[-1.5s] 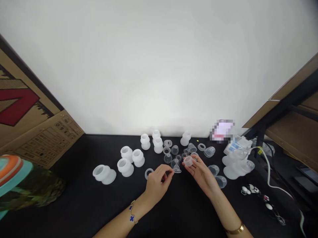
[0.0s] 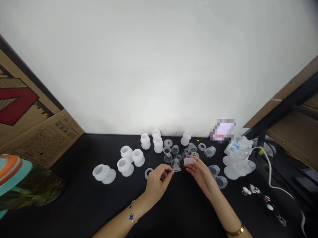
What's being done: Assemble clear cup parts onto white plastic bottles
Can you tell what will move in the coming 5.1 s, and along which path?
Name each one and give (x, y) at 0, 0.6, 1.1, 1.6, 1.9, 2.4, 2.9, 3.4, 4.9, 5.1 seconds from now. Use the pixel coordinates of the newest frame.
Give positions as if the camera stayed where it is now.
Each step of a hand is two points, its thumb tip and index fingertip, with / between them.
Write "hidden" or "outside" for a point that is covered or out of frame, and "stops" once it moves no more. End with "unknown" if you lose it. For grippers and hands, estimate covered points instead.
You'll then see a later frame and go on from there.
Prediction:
translucent plastic collar ring: (188, 161) (185, 163) (183, 164) (179, 168) (179, 169) (178, 170) (178, 169) (179, 170) (178, 172) (177, 172)
clear silicone nipple: (176, 167) (178, 171) (181, 174) (180, 173) stops
left hand: (172, 171)/(172, 171) (173, 173)/(175, 175) (175, 176)/(178, 178) (175, 175)/(177, 177) (174, 174)/(176, 175) (173, 174)/(176, 174) (174, 174)/(178, 173) (174, 175)/(180, 174) (173, 174)/(176, 173) (172, 173)/(176, 173)
right hand: (194, 160)/(191, 157) (189, 161)/(187, 161) (188, 162)/(186, 163) (184, 165)/(182, 165) (183, 167)/(181, 167) (181, 167)/(179, 168) (182, 166)/(180, 168) (182, 166)/(180, 168) (181, 168)/(178, 170) (180, 168)/(178, 171)

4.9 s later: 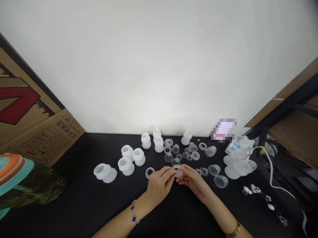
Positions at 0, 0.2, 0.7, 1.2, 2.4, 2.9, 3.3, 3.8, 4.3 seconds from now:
left hand: (173, 173)/(177, 173) (173, 173)/(176, 172) (173, 173)/(176, 172) (172, 171)/(175, 169) (174, 171)/(175, 166) (177, 176)/(175, 165) (176, 175)/(175, 166) (178, 175)/(177, 166) (181, 178)/(180, 171)

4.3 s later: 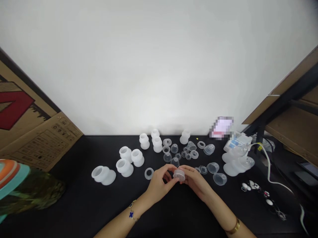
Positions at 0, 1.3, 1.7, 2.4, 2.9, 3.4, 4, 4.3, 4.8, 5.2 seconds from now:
translucent plastic collar ring: (179, 175) (175, 170) (176, 170) (176, 170) (176, 173) stops
clear silicone nipple: (179, 175) (175, 170) (176, 169) (176, 168) (176, 170) (175, 173) stops
left hand: (179, 178)/(178, 170) (174, 171)/(173, 168) (173, 172)/(174, 167) (174, 173)/(176, 173) (173, 176)/(176, 172) (172, 177)/(175, 172) (171, 176)/(176, 171) (175, 175)/(176, 176) (175, 176)/(173, 182) (174, 177)/(171, 183)
right hand: (180, 168)/(178, 170) (180, 168)/(177, 165) (176, 174)/(173, 170) (176, 172)/(172, 169) (176, 173)/(172, 173) (177, 176)/(173, 170) (177, 175)/(174, 170) (176, 174)/(175, 174) (174, 176)/(177, 178) (175, 176)/(179, 180)

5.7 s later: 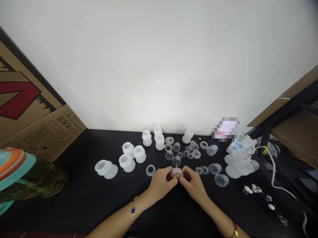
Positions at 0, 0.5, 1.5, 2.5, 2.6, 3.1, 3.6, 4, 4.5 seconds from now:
left hand: (175, 176)/(171, 181) (175, 177)/(171, 181) (175, 176)/(170, 181) (174, 176)/(170, 181) (174, 175)/(170, 181) (175, 174)/(170, 181) (173, 175)/(170, 179) (177, 171)/(174, 177) (175, 166)/(175, 174)
right hand: (178, 175)/(182, 179) (178, 175)/(182, 180) (178, 175)/(183, 180) (178, 174)/(182, 180) (178, 174)/(182, 180) (178, 173)/(182, 180) (177, 173)/(176, 169) (178, 170)/(178, 170) (181, 168)/(179, 173)

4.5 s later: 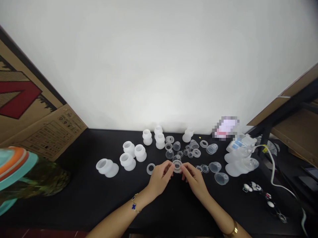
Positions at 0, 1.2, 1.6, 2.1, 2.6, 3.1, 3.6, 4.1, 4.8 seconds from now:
left hand: (175, 165)/(175, 172) (174, 167)/(173, 173) (174, 171)/(174, 172) (175, 171)/(174, 176) (175, 172)/(171, 179) stops
right hand: (181, 166)/(179, 171) (179, 170)/(177, 171) (178, 171)/(177, 170) (178, 171)/(177, 172) (178, 172)/(180, 177) stops

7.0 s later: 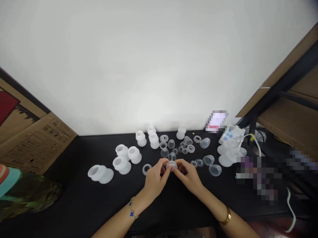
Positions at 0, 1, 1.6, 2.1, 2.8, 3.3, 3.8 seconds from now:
translucent plastic collar ring: (172, 165) (173, 167) (178, 171) (179, 172) (178, 170) (173, 165) (171, 162)
clear silicone nipple: (172, 163) (173, 164) (178, 169) (179, 170) (179, 168) (175, 164) (173, 163)
left hand: (169, 166)/(170, 164) (172, 167)/(174, 164) (174, 173)/(178, 167) (174, 173)/(179, 167) (173, 169)/(173, 166) (175, 169)/(172, 168) (170, 167)/(171, 163)
right hand: (173, 168)/(172, 165) (175, 165)/(172, 164) (177, 162)/(174, 165) (177, 161)/(175, 166) (178, 160)/(176, 163) (177, 162)/(176, 163) (174, 164)/(175, 164)

